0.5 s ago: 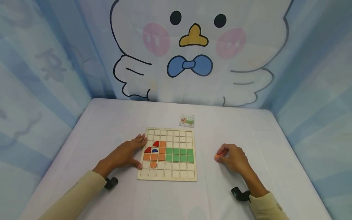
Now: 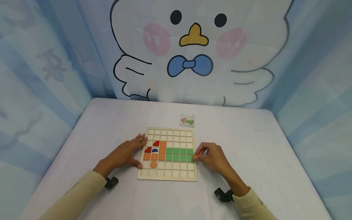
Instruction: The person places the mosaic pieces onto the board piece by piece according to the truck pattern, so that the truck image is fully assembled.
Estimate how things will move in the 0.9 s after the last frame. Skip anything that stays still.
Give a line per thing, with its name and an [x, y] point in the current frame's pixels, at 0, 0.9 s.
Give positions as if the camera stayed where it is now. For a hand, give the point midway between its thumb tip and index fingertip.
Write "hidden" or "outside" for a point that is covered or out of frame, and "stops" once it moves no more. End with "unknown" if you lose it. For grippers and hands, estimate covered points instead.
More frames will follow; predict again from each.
orange round mosaic piece: [195, 158] [184, 165]
right hand: [196, 156] [183, 163]

